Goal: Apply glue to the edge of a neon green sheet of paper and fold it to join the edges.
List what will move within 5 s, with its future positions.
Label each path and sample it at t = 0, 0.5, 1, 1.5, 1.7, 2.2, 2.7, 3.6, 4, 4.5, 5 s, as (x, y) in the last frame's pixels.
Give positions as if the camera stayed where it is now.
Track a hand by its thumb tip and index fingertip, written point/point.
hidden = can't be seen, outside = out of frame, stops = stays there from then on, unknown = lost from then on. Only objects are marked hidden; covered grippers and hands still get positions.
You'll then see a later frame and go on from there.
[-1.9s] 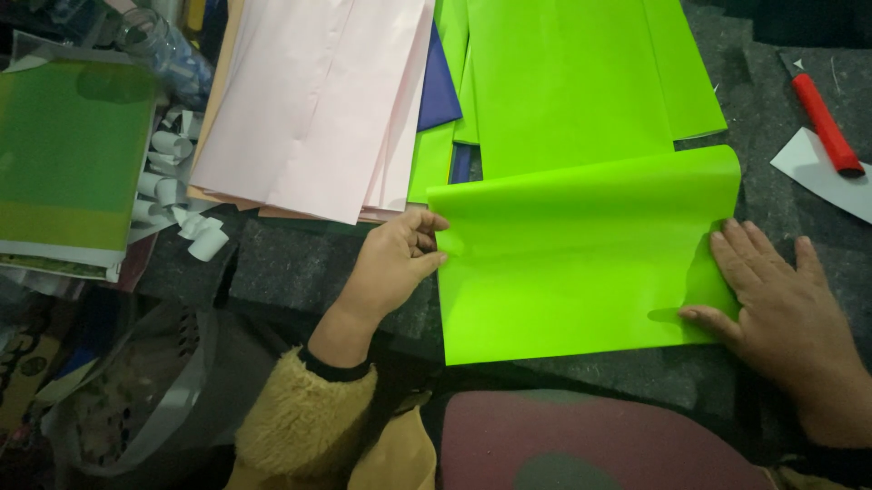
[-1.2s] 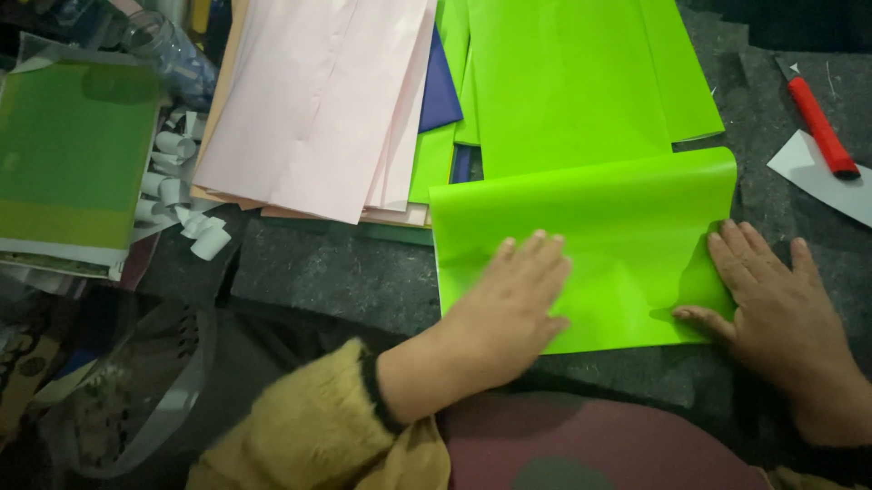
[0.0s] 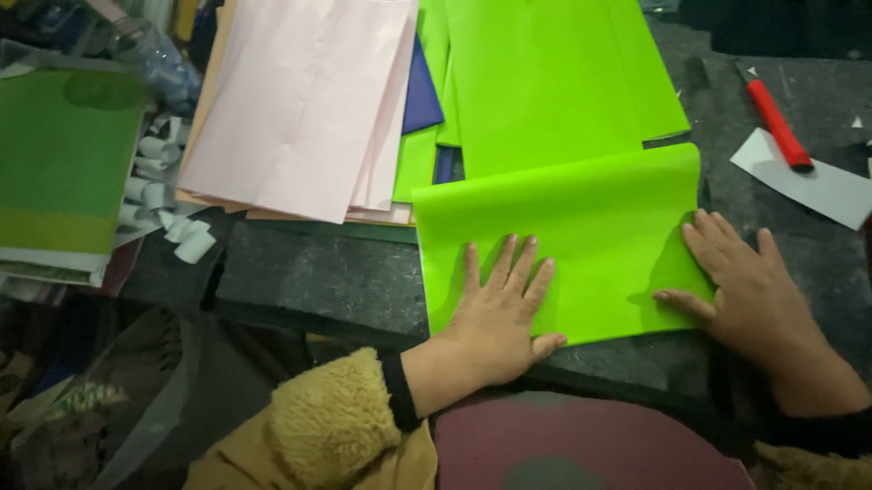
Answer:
folded neon green paper sheet: (561, 246) (570, 247) (569, 248) (579, 257) (579, 257) (570, 256) stops
left hand: (561, 340)/(547, 260) (555, 342)/(541, 255) (542, 341)/(507, 248) (484, 335)/(411, 247) (446, 301)/(393, 224) (431, 266)/(413, 239) (436, 262)/(419, 241) (441, 263)/(432, 258) (443, 264)/(431, 250) (442, 262)/(432, 245) (441, 263)/(428, 243)
right hand: (663, 296)/(695, 228) (546, 341)/(556, 254) (640, 294)/(685, 215) (724, 257)/(826, 190) (805, 238)/(827, 219) (735, 227)/(745, 206) (684, 293)/(706, 228) (553, 378)/(549, 280) (557, 383)/(551, 282) (615, 336)/(631, 260) (603, 313)/(612, 236)

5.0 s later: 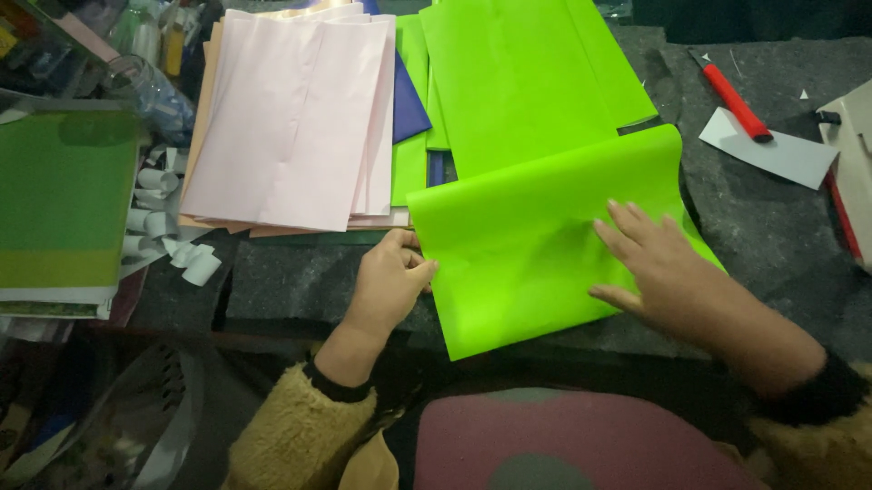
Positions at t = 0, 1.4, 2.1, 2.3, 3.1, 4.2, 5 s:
left hand: (436, 262)/(422, 245) (535, 245)/(513, 192) (478, 183)/(462, 163) (474, 193)/(468, 167) (411, 260)/(429, 237) (416, 254)/(443, 227) (532, 284)/(497, 204)
right hand: (594, 296)/(593, 223) (503, 267)/(502, 187) (501, 278)/(523, 171) (503, 275)/(527, 167) (504, 271)/(531, 168) (506, 272)/(533, 169) (515, 253)/(523, 185)

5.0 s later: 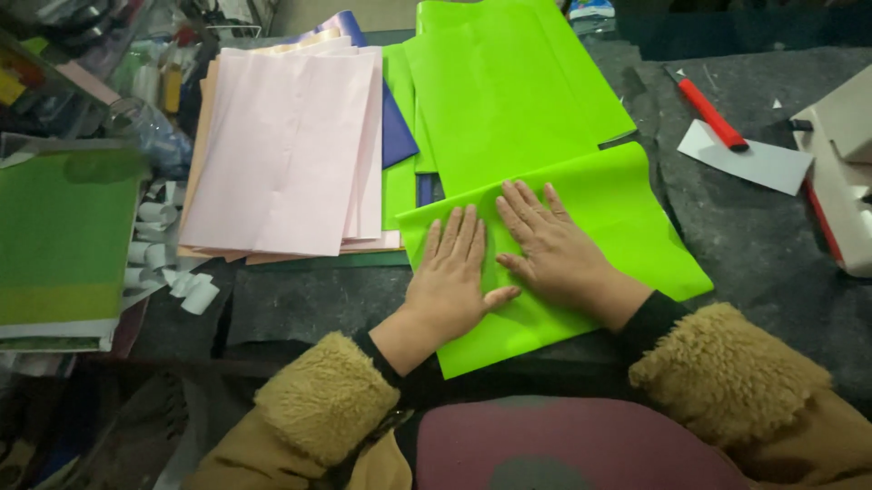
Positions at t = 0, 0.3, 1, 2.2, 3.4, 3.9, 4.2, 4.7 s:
folded neon green paper sheet: (545, 257) (542, 259) (544, 255) (539, 248) (540, 259) (548, 261) (552, 262) (520, 195)
left hand: (517, 293)/(479, 218) (515, 295)/(475, 219) (517, 283)/(475, 212) (523, 350)/(487, 265) (400, 288)/(399, 273) (444, 236)/(429, 205) (443, 238)/(429, 223) (408, 230)/(415, 230)
right hand: (500, 264)/(503, 199) (498, 266)/(512, 193) (564, 210)/(599, 153) (558, 312)/(576, 230) (654, 294)/(664, 258) (619, 319)/(633, 277) (642, 320)/(650, 287) (674, 306)/(691, 280)

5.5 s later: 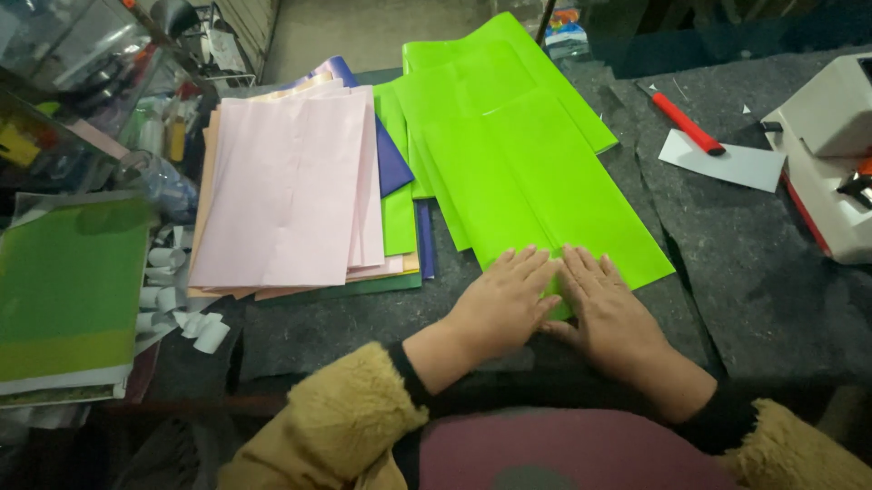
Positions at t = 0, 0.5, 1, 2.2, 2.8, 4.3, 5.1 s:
folded neon green paper sheet: (542, 201) (544, 214) (548, 214) (556, 229) stops
left hand: (553, 301)/(550, 263) (544, 221)/(513, 178) (525, 206)/(509, 164) (555, 281)/(534, 219) (555, 283)/(546, 231) (548, 267)/(533, 212) (547, 271)/(535, 216)
right hand: (545, 326)/(559, 259) (538, 331)/(563, 259) (544, 334)/(567, 259) (577, 309)/(613, 232) (614, 285)/(621, 226) (576, 246)/(547, 224) (652, 342)/(629, 333)

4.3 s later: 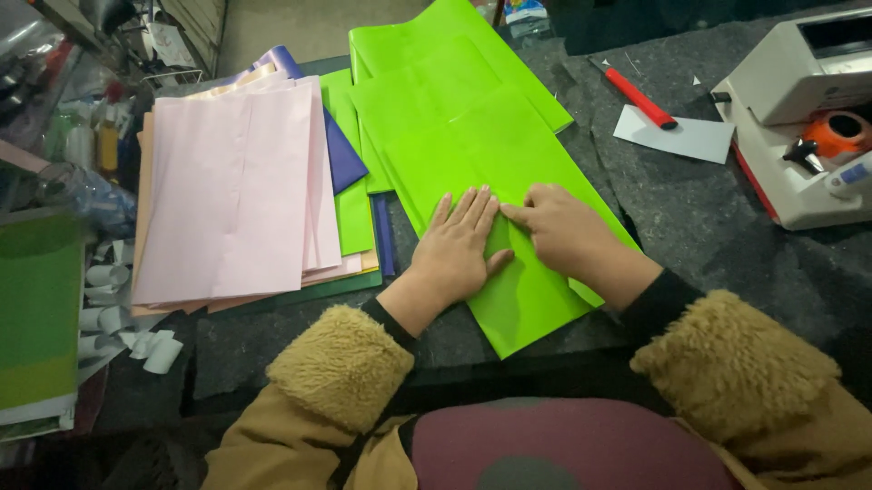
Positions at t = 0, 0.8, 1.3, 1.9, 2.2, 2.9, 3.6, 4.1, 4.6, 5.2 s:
folded neon green paper sheet: (512, 215) (518, 215) (516, 213) (520, 212) (511, 209) (519, 207) (495, 151) (555, 89) (631, 10) (475, 128)
left hand: (509, 252)/(491, 196) (509, 256)/(494, 200) (493, 227)/(453, 173) (509, 294)/(458, 220) (504, 378)/(514, 316) (482, 298)/(491, 294) (409, 198)/(398, 187) (438, 226)/(420, 194) (460, 238)/(434, 217) (455, 225)/(416, 234)
right hand: (535, 228)/(506, 207) (613, 321)/(590, 313) (545, 314)/(558, 245) (547, 308)/(562, 242) (603, 245)/(601, 213) (600, 216)/(605, 206) (570, 163)/(580, 162) unknown

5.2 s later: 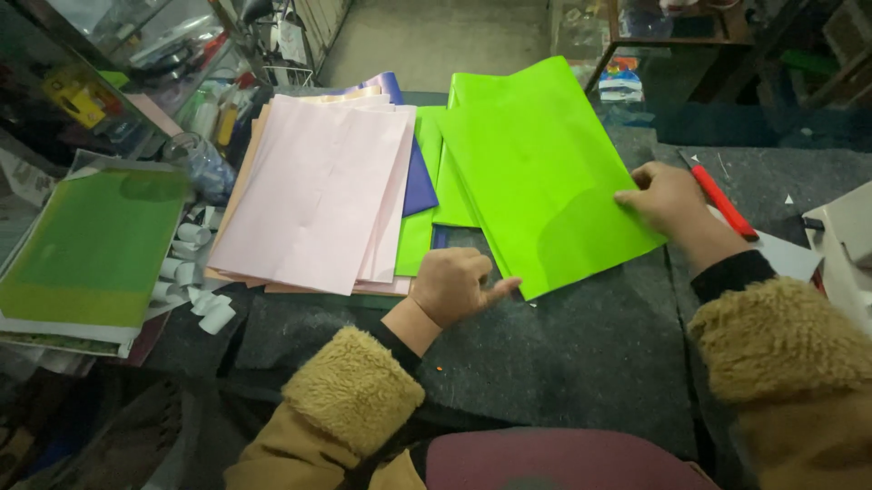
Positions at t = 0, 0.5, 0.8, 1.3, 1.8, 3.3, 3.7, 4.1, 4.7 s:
folded neon green paper sheet: (552, 191) (566, 165) (564, 148) (587, 140) (649, 138) (597, 114) (620, 192) (622, 196) (707, 63)
stack of neon green paper: (518, 116) (518, 116) (484, 156) (514, 162) (579, 175) (580, 244) (589, 262) (590, 268) (586, 237)
left hand: (518, 284)/(477, 281) (508, 259)/(483, 232) (505, 259)/(489, 237) (502, 269)/(495, 258) (508, 283)/(499, 226) (492, 287)/(531, 265) (498, 296)/(508, 291) (497, 297)/(511, 293) (494, 297)/(510, 284)
right hand: (621, 194)/(637, 176) (619, 177)/(633, 169) (618, 162)/(636, 153) (654, 131)/(653, 133) (717, 123)/(714, 126) (691, 128)/(664, 122) (686, 236)/(680, 221) (690, 231)/(680, 219) (833, 163)/(817, 159)

